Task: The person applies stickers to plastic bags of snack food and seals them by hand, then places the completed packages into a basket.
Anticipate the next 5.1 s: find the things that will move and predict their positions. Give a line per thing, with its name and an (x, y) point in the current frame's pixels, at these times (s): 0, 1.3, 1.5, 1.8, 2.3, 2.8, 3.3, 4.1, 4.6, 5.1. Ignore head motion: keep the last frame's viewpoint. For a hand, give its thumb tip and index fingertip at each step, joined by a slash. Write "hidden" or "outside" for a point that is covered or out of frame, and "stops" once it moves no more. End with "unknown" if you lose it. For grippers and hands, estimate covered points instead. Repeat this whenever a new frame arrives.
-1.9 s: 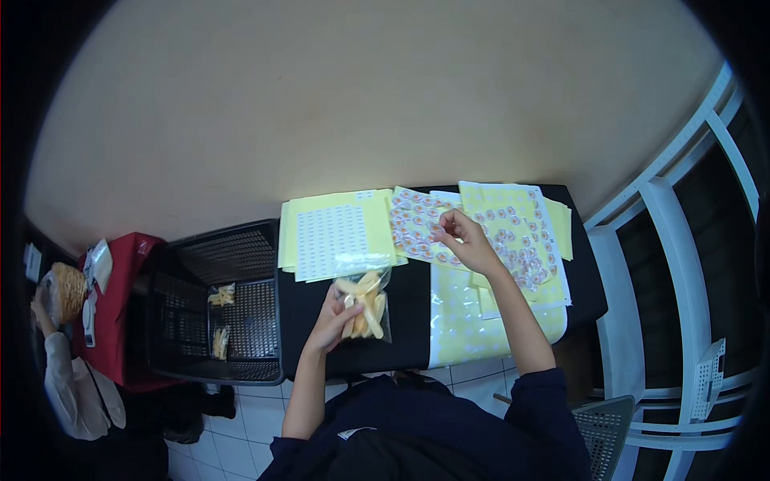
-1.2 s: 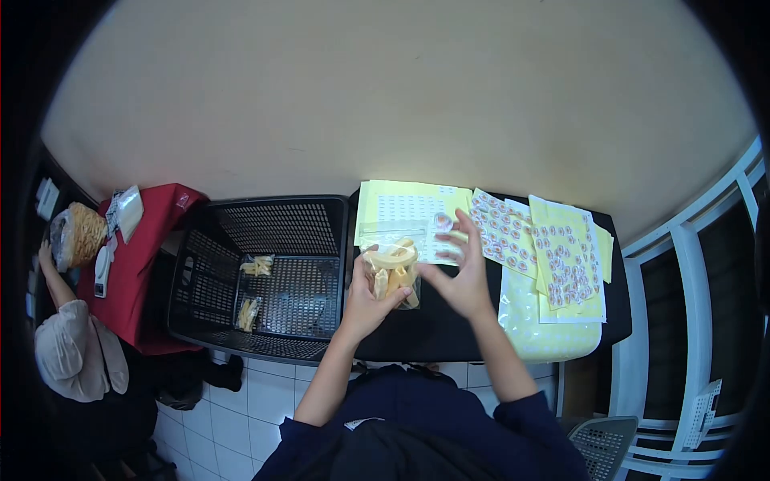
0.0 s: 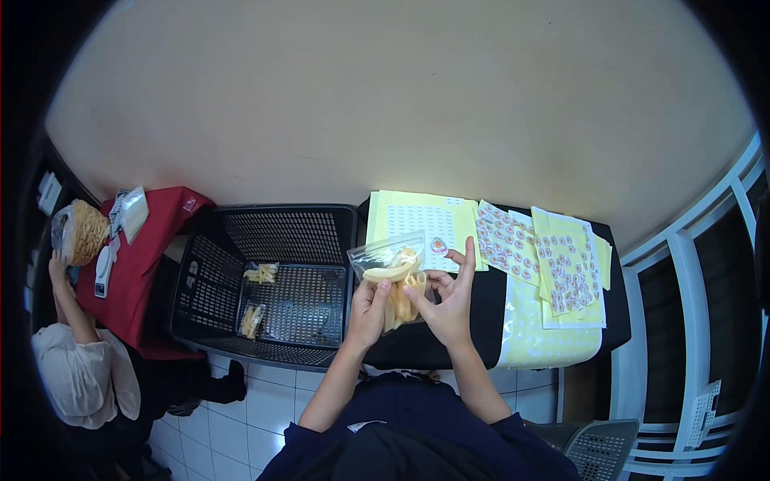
clear bag of yellow snack sticks: (393, 281) (400, 288) (399, 288) (401, 287) (401, 262) (408, 270) (413, 284) (401, 306) (405, 273) (407, 274)
round pink logo sticker: (439, 245) (407, 275) (404, 274) (404, 274) (405, 274) (413, 274) (413, 294) (402, 318) (394, 271) (396, 273)
left hand: (388, 282)/(394, 268) (416, 297)/(398, 251) (416, 296)/(399, 253) (420, 297)/(398, 250) (417, 290)/(396, 246) (409, 279)/(402, 248) (406, 283)/(409, 267) (410, 322)/(403, 295) (401, 271)/(404, 260) (402, 273)/(404, 261)
right hand: (410, 287)/(471, 240) (409, 262)/(392, 232) (405, 264)/(386, 230) (404, 271)/(382, 238) (409, 274)/(449, 234) (421, 268)/(460, 235) (418, 298)/(448, 257) (460, 267)/(474, 257) (454, 267)/(469, 256) (456, 266)/(467, 256)

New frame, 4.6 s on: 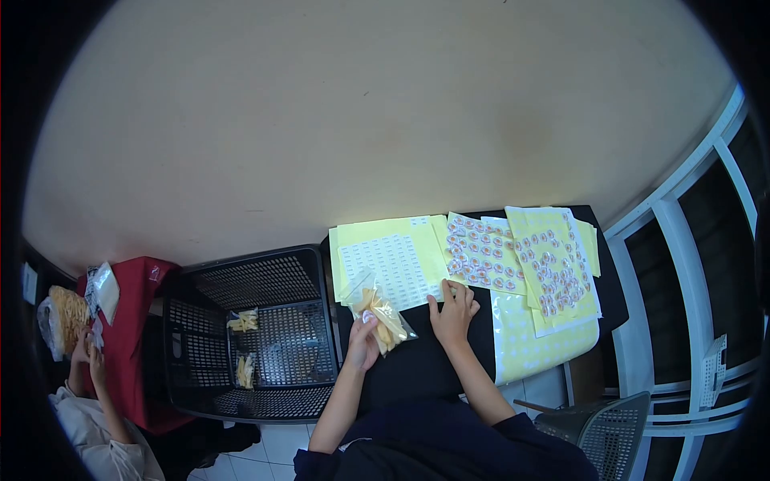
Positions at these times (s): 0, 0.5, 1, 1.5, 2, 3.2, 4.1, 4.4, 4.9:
clear bag of yellow snack sticks: (380, 317) (382, 318) (389, 316) (394, 317) (390, 323) (426, 351) (540, 408) (617, 430) (576, 463)
round pink logo sticker: (368, 317) (370, 319) (383, 321) (397, 327) hidden (427, 367) (545, 422) hidden hidden
small white printed label: hidden hidden (434, 291) (412, 302) (381, 315) (410, 328) (546, 390) hidden hidden
left hand: (375, 318)/(376, 301) (376, 320)/(377, 303) (390, 324)/(367, 298) (403, 327)/(381, 299) (409, 342)/(382, 308) (434, 371)/(418, 329) (547, 414)/(546, 386) (568, 428)/(563, 396) (506, 447)/(491, 427)
right hand: (431, 298)/(445, 282) (433, 296)/(443, 283) (433, 294)/(437, 288) (413, 309)/(416, 297) (386, 320)/(390, 316) (446, 332)/(472, 309) (549, 426)/(579, 400) (613, 436)/(629, 432) (608, 451)/(614, 474)

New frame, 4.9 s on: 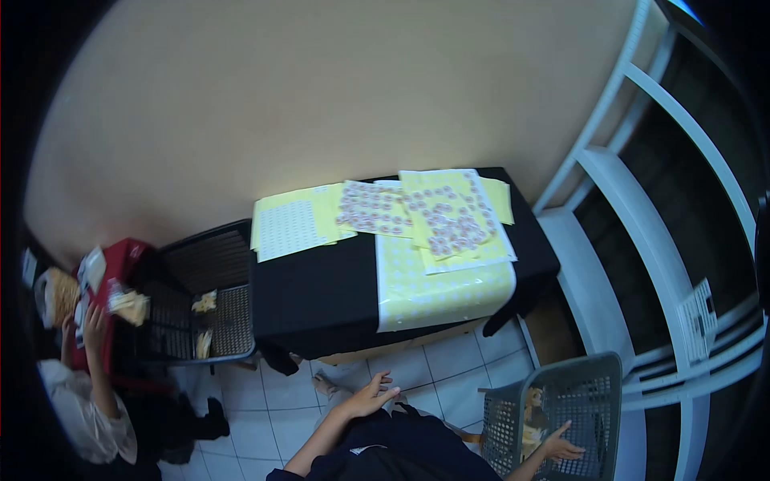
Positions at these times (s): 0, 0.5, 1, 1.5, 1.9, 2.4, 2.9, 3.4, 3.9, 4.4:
clear bag of yellow snack sticks: (129, 305) (129, 305) (129, 305) (199, 282) (108, 186) (172, 244) (197, 247) (204, 233) (211, 216) (221, 219)
left hand: (400, 389)/(391, 371) (297, 377)/(299, 361) (224, 312)/(221, 314) (253, 326)/(250, 332) (211, 265)/(212, 265) (196, 254)/(197, 249) (221, 246)/(219, 246) (232, 237)/(233, 234) (236, 224)/(238, 222) (236, 228)/(237, 224)
right hand: (570, 422)/(585, 450) (303, 317)/(304, 289) (271, 315)/(272, 306) (268, 315)/(281, 306) (268, 297)/(270, 290) (211, 251)/(213, 240) (229, 243)/(228, 236) (242, 235)/(242, 229) (245, 221)/(245, 217) (246, 223)/(248, 221)

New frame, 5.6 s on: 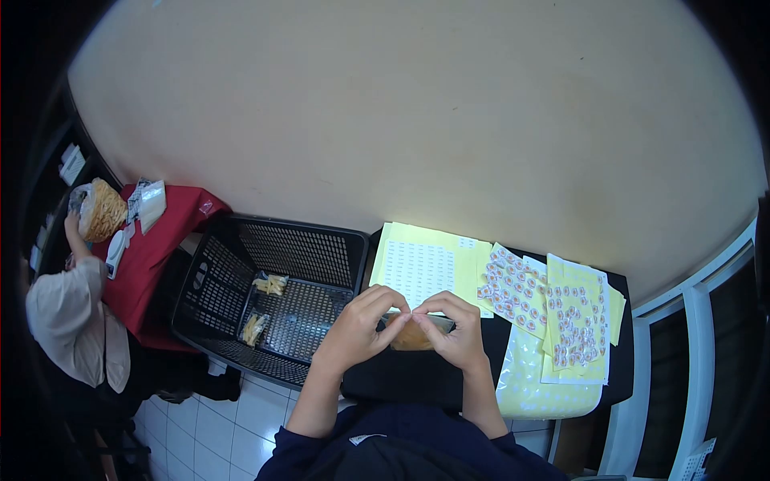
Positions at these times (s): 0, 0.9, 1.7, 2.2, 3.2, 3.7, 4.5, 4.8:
clear bag of yellow snack sticks: (413, 333) (454, 298) (418, 364) (409, 362) (409, 353) (422, 348) stops
small white printed label: hidden hidden hidden hidden (458, 311) (430, 315) (409, 327) (401, 330)
left hand: (405, 317)/(402, 311) (351, 288)/(348, 279) (406, 331)/(414, 322) (400, 323)/(411, 315) (394, 321)/(402, 305) (416, 335)/(416, 309) (418, 342)/(400, 301) (410, 336)/(402, 305)
right hand: (418, 317)/(420, 312) (477, 292)/(478, 292) (441, 338)/(432, 338) (452, 313)/(472, 303) (459, 311)/(467, 310) (435, 318)/(438, 317) (415, 328)/(421, 326) (418, 328)/(437, 312)

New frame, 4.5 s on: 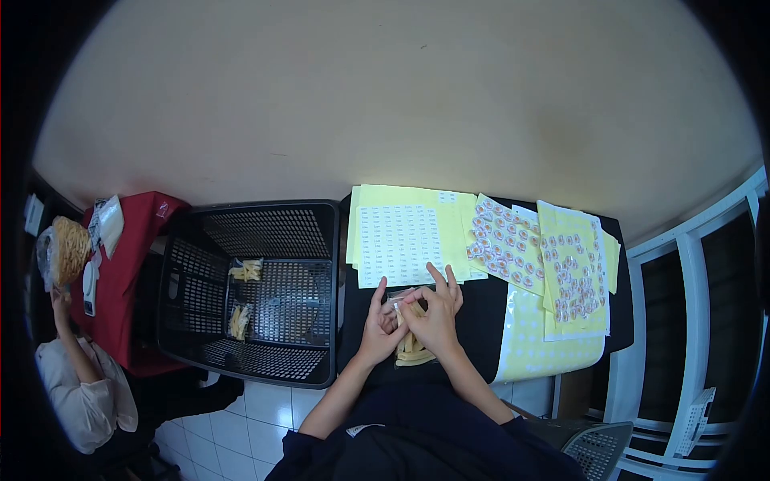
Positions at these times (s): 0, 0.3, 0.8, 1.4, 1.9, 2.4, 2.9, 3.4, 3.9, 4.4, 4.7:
clear bag of yellow snack sticks: (410, 332) (416, 334) (418, 340) (420, 338) (427, 346) (414, 306) (414, 308) stops
round pink logo sticker: hidden hidden hidden (512, 265) (510, 266) (455, 297) (419, 315) (415, 316) stops
small white printed label: (397, 307) (389, 311) hidden hidden (410, 322) hidden hidden hidden hidden hidden hidden
left hand: (410, 322)/(382, 278) (400, 316)/(385, 281) (396, 315)/(385, 284) (404, 310)/(394, 284) (425, 337)/(423, 311) (419, 321)/(406, 286) unknown
right hand: (405, 306)/(410, 304) (408, 306)/(426, 285) (412, 314)/(428, 278) (509, 265)/(511, 261) (509, 271)/(511, 269) (464, 299)/(469, 296) (427, 312)/(433, 305) (423, 312)/(431, 300) (421, 309)/(441, 276) (414, 322)/(430, 284) (417, 324)/(433, 288)

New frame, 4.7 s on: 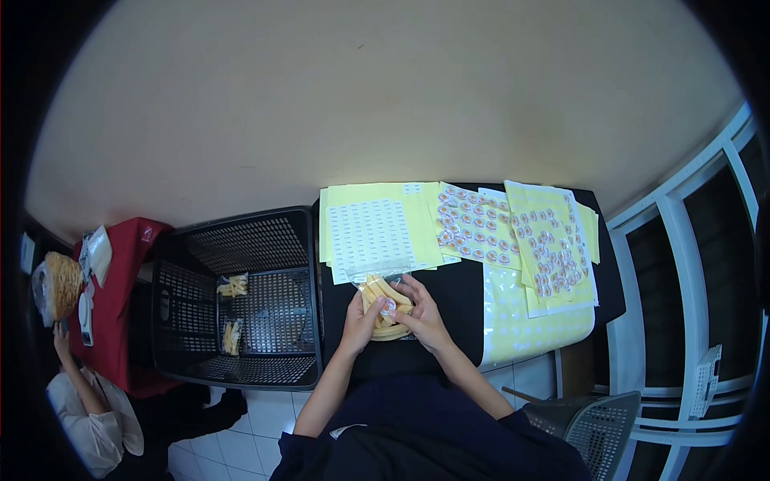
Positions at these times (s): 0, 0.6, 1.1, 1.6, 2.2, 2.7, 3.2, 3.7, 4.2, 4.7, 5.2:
clear bag of yellow snack sticks: (385, 302) (423, 310) (540, 353) (558, 441) hidden hidden hidden hidden hidden hidden hidden
round pink logo sticker: (387, 308) (424, 319) hidden hidden hidden hidden hidden hidden hidden hidden hidden
left hand: (381, 297)/(382, 285) (414, 304)/(418, 294) (520, 360)/(523, 326) (494, 295)/(492, 288) (470, 271)/(472, 258) (467, 268)/(468, 260) (466, 269)/(466, 260) (466, 269)/(466, 260) (374, 304)/(369, 305) (224, 332)/(209, 322) (236, 301)/(222, 309)
right hand: (391, 312)/(404, 275) (429, 327)/(439, 298) (552, 361)/(554, 353) (568, 443)/(562, 452) (511, 259)/(511, 253) (482, 242)/(480, 242) (484, 243)/(481, 239) (478, 241)/(478, 240) (425, 259)/(425, 254) (258, 343)/(252, 333) (273, 329)/(270, 319)

